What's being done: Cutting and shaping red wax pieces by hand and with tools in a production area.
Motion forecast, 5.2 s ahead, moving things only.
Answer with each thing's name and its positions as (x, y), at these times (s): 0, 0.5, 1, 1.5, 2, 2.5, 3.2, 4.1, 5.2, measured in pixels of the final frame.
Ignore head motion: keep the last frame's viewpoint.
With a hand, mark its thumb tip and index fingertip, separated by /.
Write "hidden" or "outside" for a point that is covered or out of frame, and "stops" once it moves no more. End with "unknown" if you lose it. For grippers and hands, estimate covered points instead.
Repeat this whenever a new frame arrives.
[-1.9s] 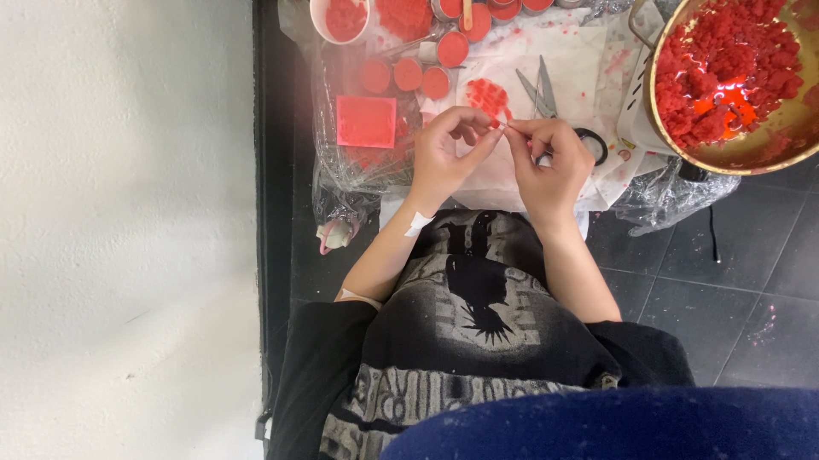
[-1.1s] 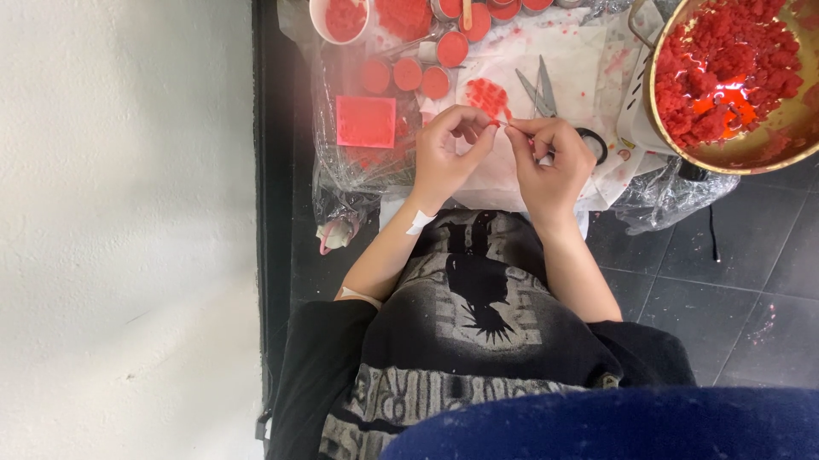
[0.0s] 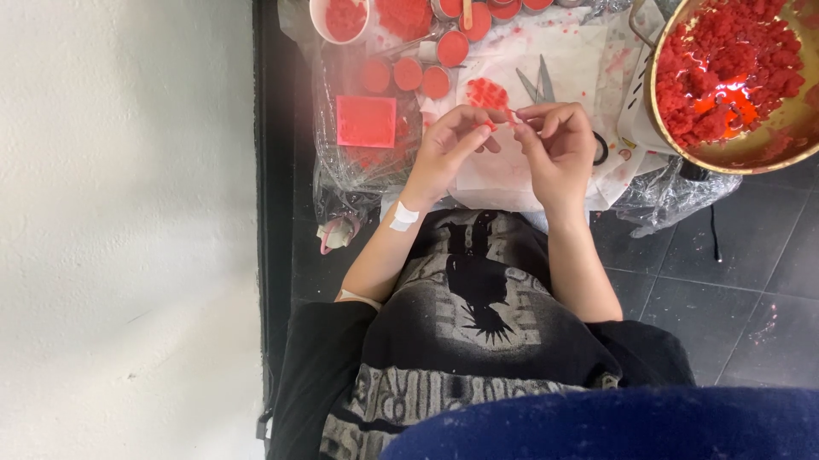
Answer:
small red wax strip: (491, 126) (486, 122) (480, 121) (493, 125) (505, 138) (503, 148) (497, 137) (491, 134) (498, 140)
left hand: (484, 130)/(488, 124) (479, 128)/(484, 123) (472, 124)/(483, 120) (488, 135)/(492, 128) (498, 145)/(498, 138) (495, 153)/(500, 150) (488, 142)/(492, 141) (482, 137)/(495, 131) (487, 142)/(503, 133)
right hand: (520, 125)/(546, 131) (508, 133)/(530, 133) (510, 133)/(529, 136) (532, 139)/(520, 141) (516, 140)/(509, 124) (509, 148)/(512, 132) (507, 146)/(510, 134) (510, 143)/(516, 127) (509, 144)/(515, 134)

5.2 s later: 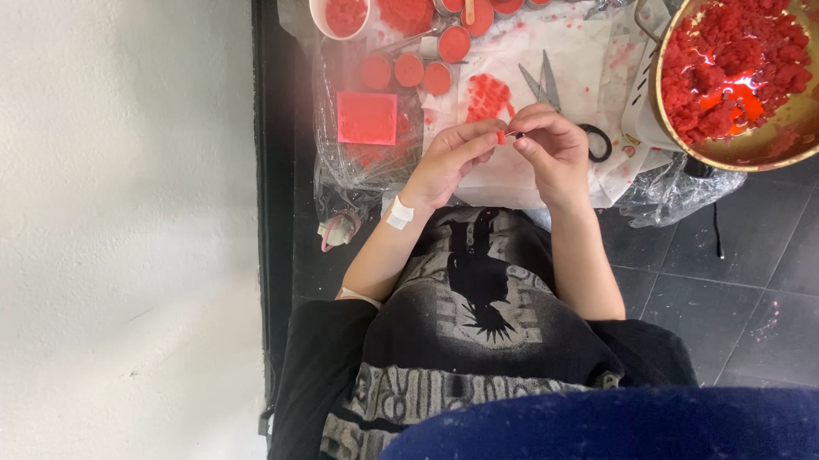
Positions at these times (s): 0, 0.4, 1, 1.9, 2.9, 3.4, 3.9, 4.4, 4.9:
left hand: (490, 139)/(506, 130) (480, 134)/(497, 127) (482, 136)/(494, 129) (484, 148)/(503, 141) (487, 148)/(501, 143) (489, 150)/(498, 149) (487, 151)/(499, 147) (491, 144)/(499, 140) (492, 147)/(493, 140)
right hand: (511, 141)/(517, 131) (531, 133)/(538, 119) (764, 101)/(764, 91) (515, 150)/(523, 137) (502, 152)/(509, 143) (503, 151)/(509, 143) (502, 153)/(510, 143) (530, 133)/(533, 122) (516, 146)/(512, 139)

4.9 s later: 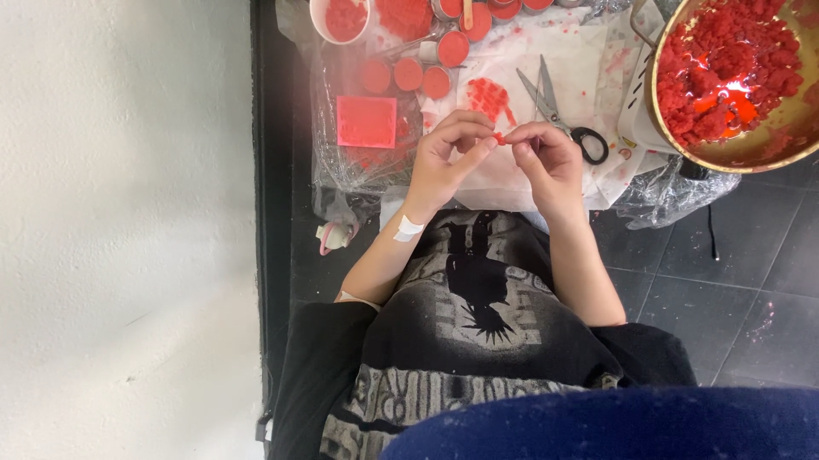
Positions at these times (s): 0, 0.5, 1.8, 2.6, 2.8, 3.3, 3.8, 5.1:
ridged red wax sheet: (486, 98) (486, 98) (486, 98) (468, 120) (465, 124) (467, 122) (496, 125) (497, 124)
small purple needle tool: hidden hidden (522, 126) (518, 118) (533, 122) (632, 133) hidden hidden
left hand: (492, 147)/(493, 140) (493, 148)/(491, 139) (368, 30)/(364, 29) (444, 126)/(442, 110) (444, 129)/(448, 121) (453, 129)/(456, 116) (463, 137)/(476, 127) (465, 139)/(468, 131)
right hand: (516, 146)/(512, 139) (517, 145)/(515, 137) (511, 133)/(514, 115) (508, 127)/(517, 102) (530, 128)/(533, 110) (624, 127)/(619, 116) (510, 136)/(504, 132) (509, 129)/(506, 124)

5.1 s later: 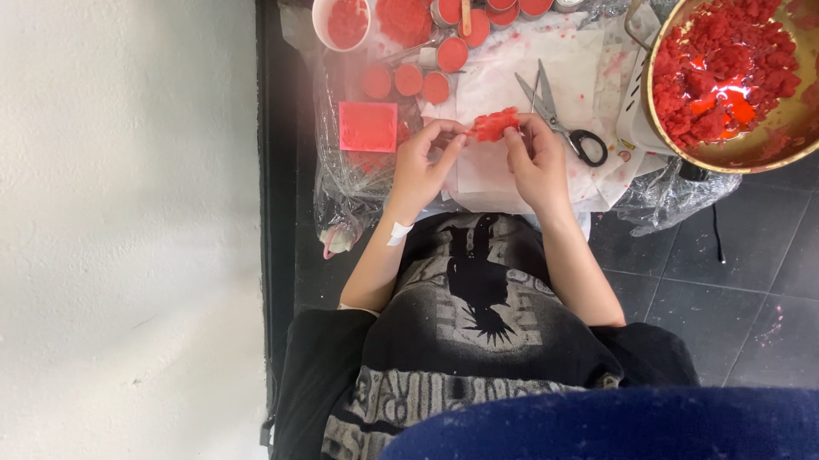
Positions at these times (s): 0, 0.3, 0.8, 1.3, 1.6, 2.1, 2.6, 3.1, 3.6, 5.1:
ridged red wax sheet: (494, 125) (515, 118) (503, 79) stops
small red wax strip: hidden (456, 130) (481, 137) (480, 142) (481, 143) (486, 148) (486, 149) (490, 146) (496, 142) (497, 133)
left hand: (463, 140)/(466, 133) (452, 138)/(453, 131) (467, 145)/(470, 133) (471, 147)/(473, 138) (473, 146)/(476, 138) (476, 152)/(479, 143) (476, 153)/(481, 143) (481, 144)/(485, 143) (486, 146)/(489, 143) (487, 138)/(494, 141)
right hand: (507, 130)/(504, 126) (521, 126)/(516, 120) (492, 160)/(485, 136) (497, 156)/(489, 142) (495, 159)/(487, 145) (499, 156)/(494, 149) (497, 158)/(493, 152) (499, 150)/(494, 148) (503, 149)/(500, 145) (499, 149)/(496, 142)

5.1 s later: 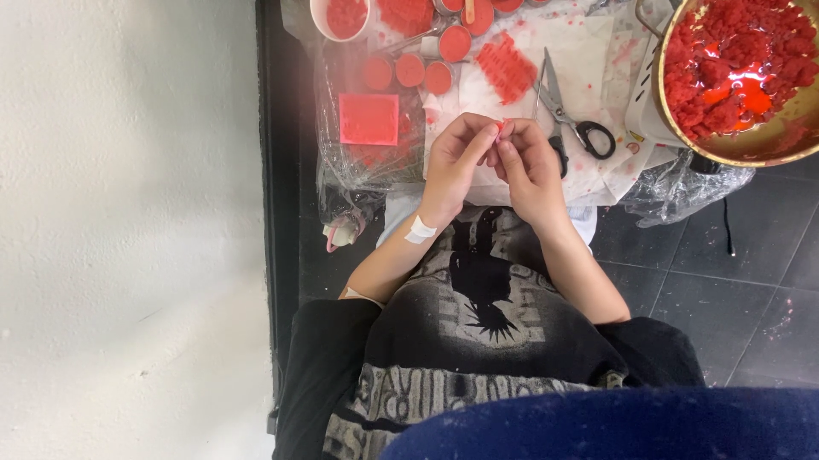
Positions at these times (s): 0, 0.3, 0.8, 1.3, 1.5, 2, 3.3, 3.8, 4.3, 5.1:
small red wax strip: (500, 125) (500, 126) (500, 126) (498, 131) (498, 130) (500, 130) (499, 123) (491, 124) (492, 137) (493, 140)
small purple needle tool: hidden hidden hidden hidden hidden hidden hidden (509, 131) (558, 158) (528, 151)
right hand: (503, 142)/(499, 134) (502, 142)/(500, 135) (503, 142)/(501, 136) (503, 142)/(499, 139) (501, 144)/(497, 140) (503, 143)/(501, 140) (499, 143)/(497, 134) (513, 140)/(511, 129) (543, 147)/(559, 131) (793, 84)/outside

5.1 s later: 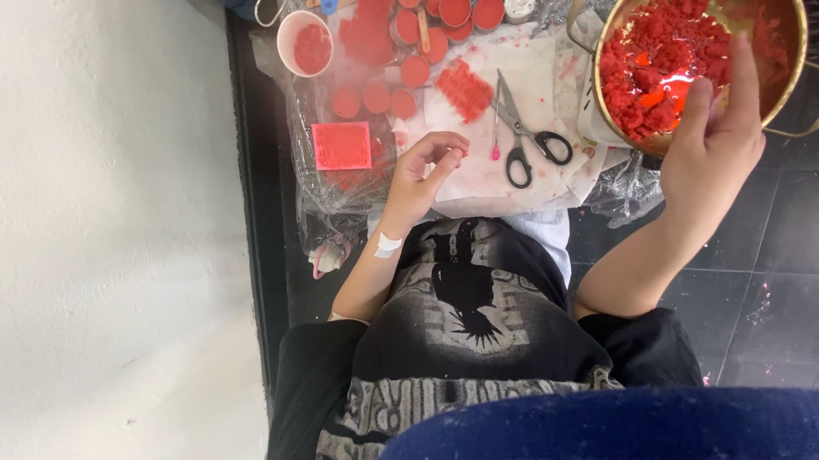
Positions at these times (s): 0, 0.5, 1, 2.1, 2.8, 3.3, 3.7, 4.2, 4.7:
small purple needle tool: (492, 159) (474, 156) (472, 161) hidden (491, 154) (488, 148) hidden hidden hidden
left hand: (458, 155)/(462, 149) (453, 154)/(460, 147) (454, 154)/(461, 148) (461, 158)/(464, 153) (323, 60)/(313, 47) (451, 129)/(448, 101) (493, 145)/(490, 137) (635, 61)/(671, 29) (584, 25)/outside
right hand: (707, 82)/(733, 45) (474, 165)/(477, 151) (470, 166)/(472, 160) (471, 164)/(475, 164) (493, 150)/(495, 150) (490, 149)/(493, 143) (493, 151)/(498, 144) (482, 167)/(486, 145) (479, 159)/(491, 141)

